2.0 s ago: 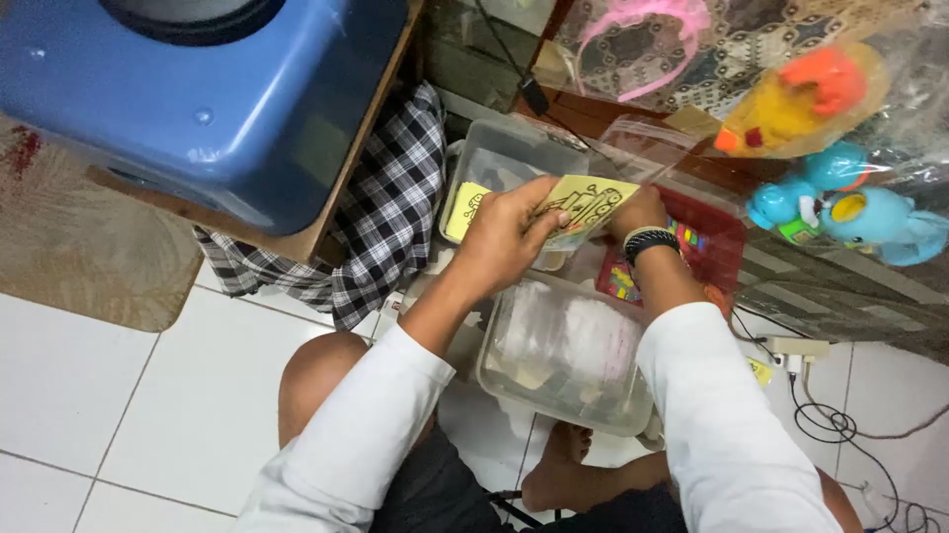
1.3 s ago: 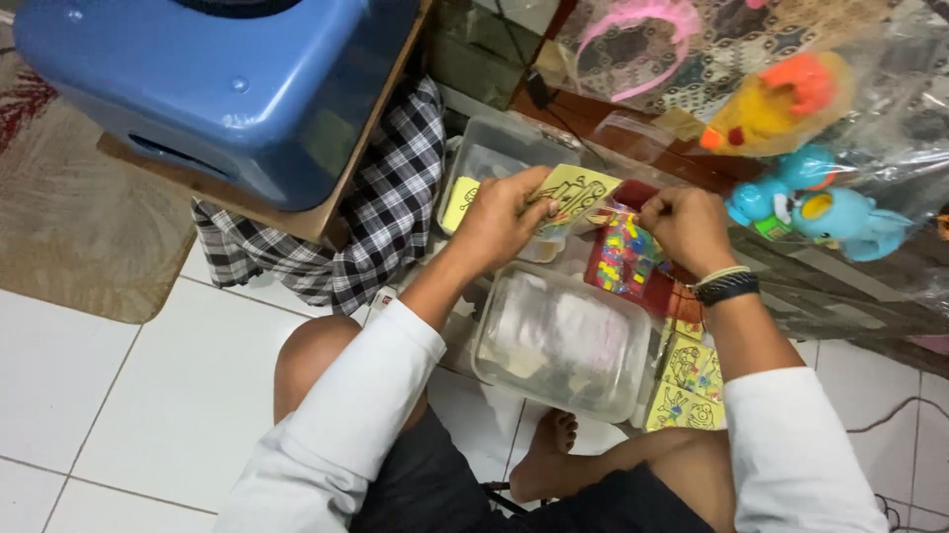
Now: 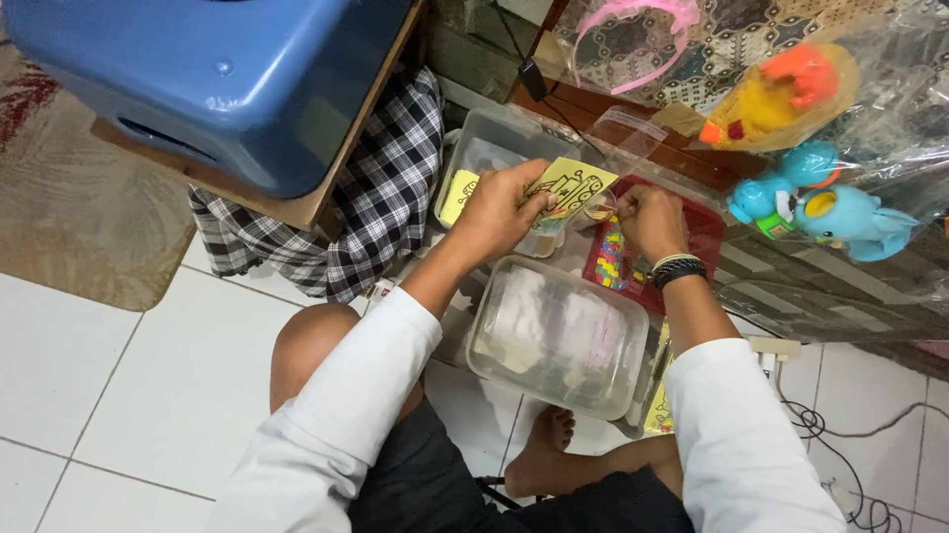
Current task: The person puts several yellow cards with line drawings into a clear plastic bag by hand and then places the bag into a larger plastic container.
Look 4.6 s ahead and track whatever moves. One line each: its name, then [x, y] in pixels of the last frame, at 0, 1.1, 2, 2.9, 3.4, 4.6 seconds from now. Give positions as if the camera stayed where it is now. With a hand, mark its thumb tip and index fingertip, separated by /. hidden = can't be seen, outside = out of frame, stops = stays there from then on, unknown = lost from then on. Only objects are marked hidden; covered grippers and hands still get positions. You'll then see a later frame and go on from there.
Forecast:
yellow tank card packed in clear bag: [566, 192] [610, 261] [620, 258] [616, 264] [609, 262] [600, 258]
thin wooden stick: [607, 207] [679, 234] hidden hidden hidden hidden
left hand: [546, 201]/[558, 179] [588, 265]/[603, 251] [607, 269]/[611, 259] [609, 242]/[624, 184] [597, 241]/[621, 215] [588, 237]/[593, 231]
right hand: [628, 209]/[625, 210] [700, 235]/[714, 234] [667, 261]/[672, 256] [681, 231]/[719, 191] [681, 231]/[729, 188] [644, 256]/[648, 248]

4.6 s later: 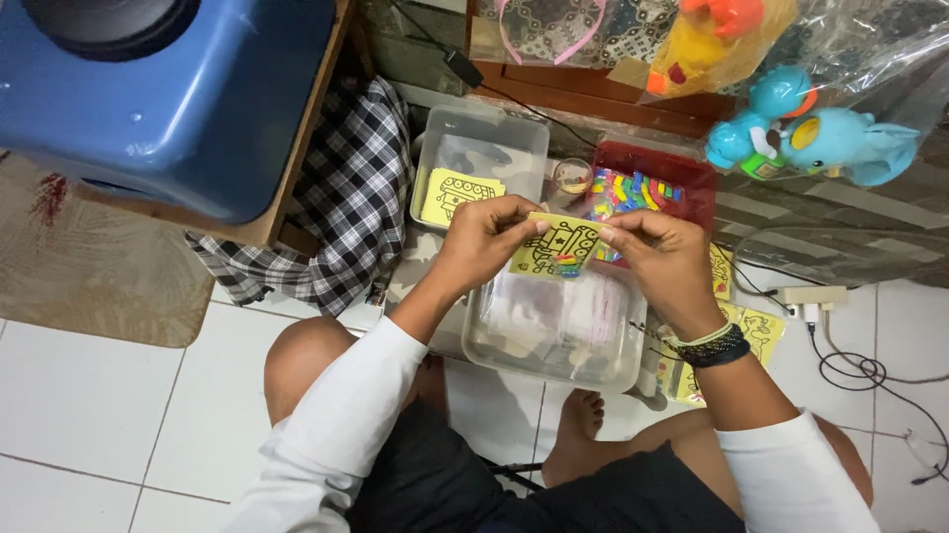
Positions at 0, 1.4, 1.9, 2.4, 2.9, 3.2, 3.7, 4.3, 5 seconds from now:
yellow tank card packed in clear bag: [559, 246] [868, 299] [774, 393] [753, 358] [750, 345] stops
small clear plastic bag: hidden hidden hidden hidden hidden hidden [561, 308] [574, 310] [649, 279]
left hand: [540, 228]/[545, 221] [503, 316]/[531, 282] [512, 322]/[544, 285] [506, 323]/[534, 284] [507, 319]/[530, 289] [516, 315]/[523, 298] [533, 317]/[525, 308] [564, 324]/[579, 268] [534, 318]/[543, 307]
right hand: [602, 236]/[605, 227] [912, 300]/[927, 297] [802, 401]/[803, 393] [778, 355]/[780, 350] [799, 335]/[801, 326] [850, 275]/[863, 251] [587, 305]/[588, 296] [585, 299]/[581, 300] [698, 250]/[700, 251]

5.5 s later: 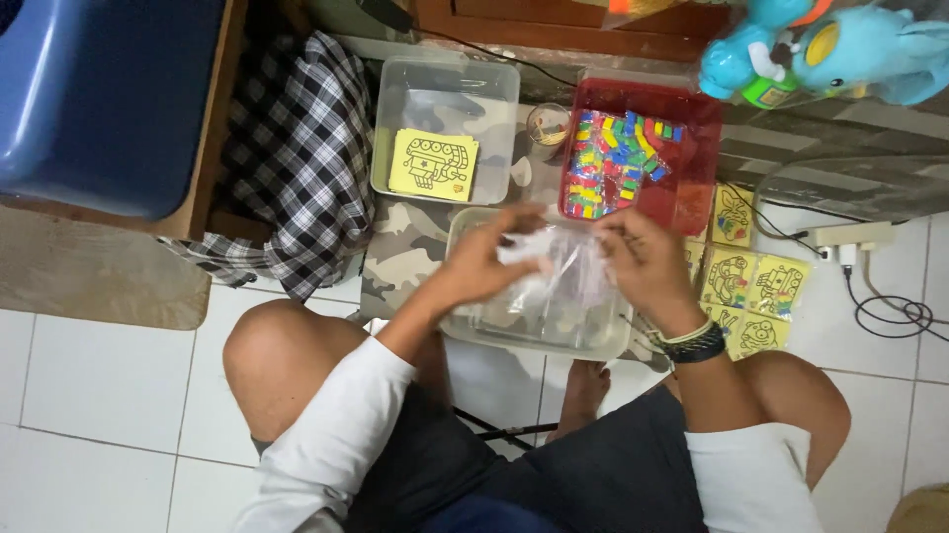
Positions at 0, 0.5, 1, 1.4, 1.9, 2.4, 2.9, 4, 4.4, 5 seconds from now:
yellow card with tank drawing: [433, 164] [433, 164] [433, 164] [433, 164] [433, 164] [433, 164] [439, 188] [590, 201] [577, 230] [551, 251]
small clear plastic bag: [558, 264] [566, 284] [555, 285] [547, 286] [474, 239] hidden hidden [523, 287] stops
left hand: [544, 266]/[542, 208] [561, 291]/[573, 279] [546, 262]/[545, 252] [544, 267]/[543, 255] [440, 210]/[443, 193] [369, 183]/[368, 163] [355, 184]/[351, 163] [514, 267]/[516, 262] [515, 270]/[522, 256] [520, 272]/[525, 262]
right hand: [603, 234]/[594, 226] [579, 240]/[577, 227] [568, 264]/[573, 237] [557, 267]/[557, 258] [546, 205]/[546, 191] [479, 184]/[496, 157] [457, 187]/[459, 163] [645, 202]/[650, 197] [625, 211]/[623, 208] [578, 221]/[589, 205]

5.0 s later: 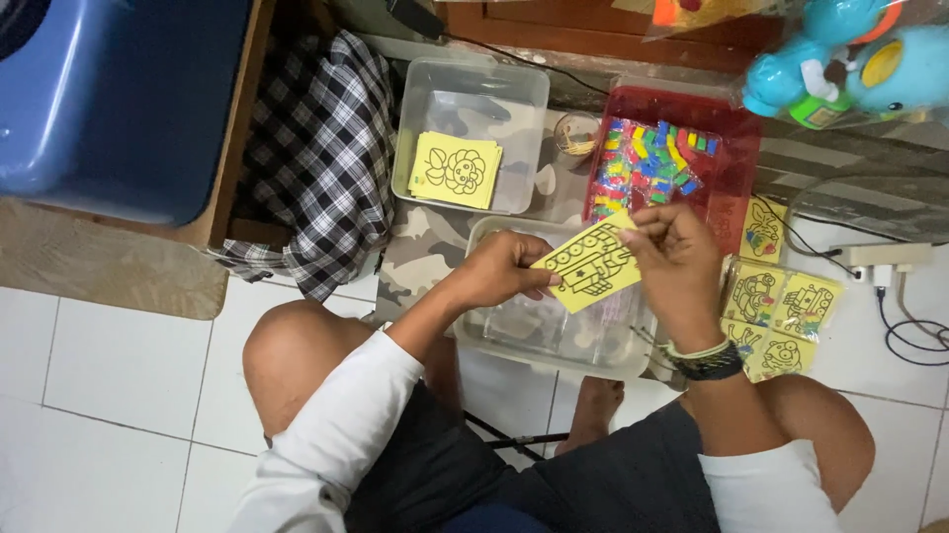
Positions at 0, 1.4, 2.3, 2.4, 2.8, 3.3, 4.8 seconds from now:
yellow card with tank drawing: [592, 262] [542, 270] [537, 261] [536, 260] [547, 257] stops
small clear plastic bag: [560, 299] [551, 260] [545, 248] [545, 248] [554, 248] [553, 254] [556, 258]
strip of multicolored packets: hidden hidden [677, 180] [687, 181] [631, 221] [596, 251] [572, 241]
left hand: [554, 280]/[558, 271] [534, 275]/[539, 261] [532, 267]/[534, 251] [530, 266]/[531, 250] [536, 265]/[539, 247] [539, 266]/[541, 246] [545, 245]/[559, 244]
right hand: [618, 232]/[630, 216] [672, 203]/[670, 196] [664, 196]/[669, 180] [687, 177]/[685, 167] [625, 226]/[629, 211] [593, 255]/[596, 248] [579, 241]/[578, 211]

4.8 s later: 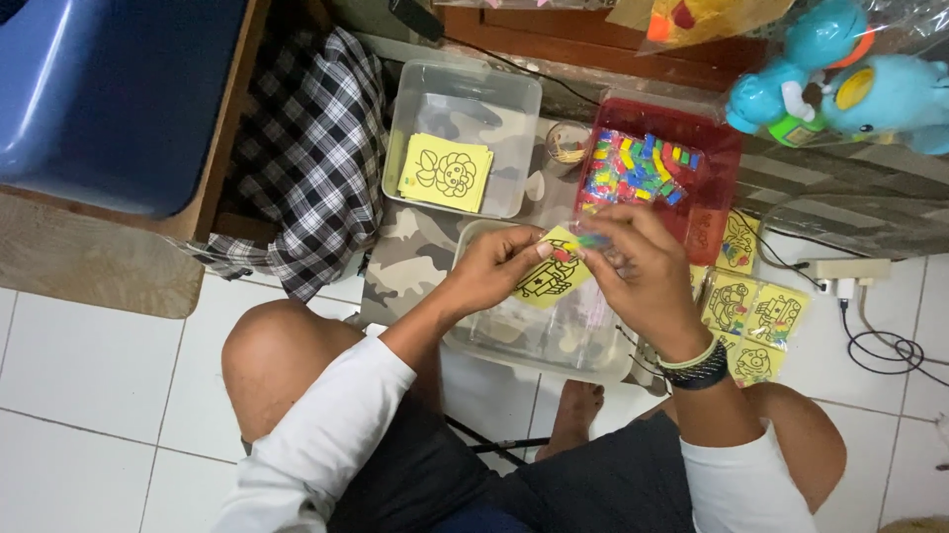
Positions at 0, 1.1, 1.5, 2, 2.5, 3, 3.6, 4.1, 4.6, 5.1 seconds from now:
yellow card with tank drawing: [552, 268] [554, 275] [509, 237] [478, 215] [472, 214] [515, 236] [561, 260] [552, 272] [548, 257] [541, 244]
small clear plastic bag: [555, 265] [558, 269] [515, 229] [484, 203] [477, 203] [522, 225] [570, 249] [558, 261] [552, 252] [551, 234]
strip of multicolored packets: [572, 249] [547, 296] [501, 263] [471, 246] [460, 248] [501, 265] [545, 284] [537, 298] hidden hidden
thin wooden stick: hidden hidden hidden hidden [569, 164] [633, 189] [614, 211] hidden hidden hidden
left hand: [544, 252]/[557, 251] [550, 267]/[561, 251] [503, 235]/[505, 226] [463, 217]/[469, 204] [451, 217]/[464, 198] [504, 235]/[500, 231] [548, 264]/[551, 254] [546, 270]/[548, 261] [570, 269]/[584, 224] [548, 228]/[552, 211]
right hand: [579, 249]/[580, 220] [591, 255]/[597, 249] [618, 207]/[617, 199] [593, 147]/[597, 153] [590, 157]/[596, 161] [668, 199]/[694, 188] [631, 212]/[633, 206] [585, 238]/[583, 233] [584, 256]/[588, 253] [569, 243]/[574, 223]

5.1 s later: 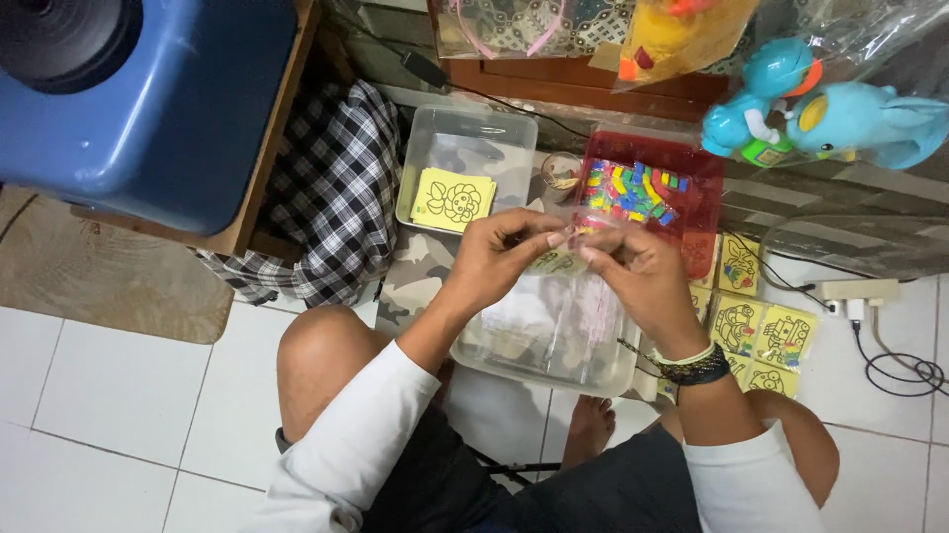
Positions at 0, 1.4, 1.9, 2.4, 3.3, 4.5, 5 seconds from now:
yellow card with tank drawing: [555, 259] [556, 261] [546, 267] [562, 269] [661, 256] [761, 394] [787, 385]
small clear plastic bag: [564, 249] [556, 261] [546, 267] [562, 269] [658, 255] [761, 394] [787, 385]
strip of multicolored packets: hidden [551, 283] [536, 288] [553, 293] [687, 305] [764, 413] [785, 404]
left hand: [560, 243]/[563, 228] [546, 244]/[558, 224] [535, 245]/[543, 235] [534, 257]/[540, 244] [558, 259]/[554, 237] [514, 324]/[529, 292] [491, 303]/[493, 263]
right hand: [580, 256]/[585, 238] [588, 253]/[593, 227] [581, 258]/[589, 252] [598, 251]/[600, 241] [689, 246]/[699, 249] [787, 396]/[811, 396] [823, 350]/[828, 344]

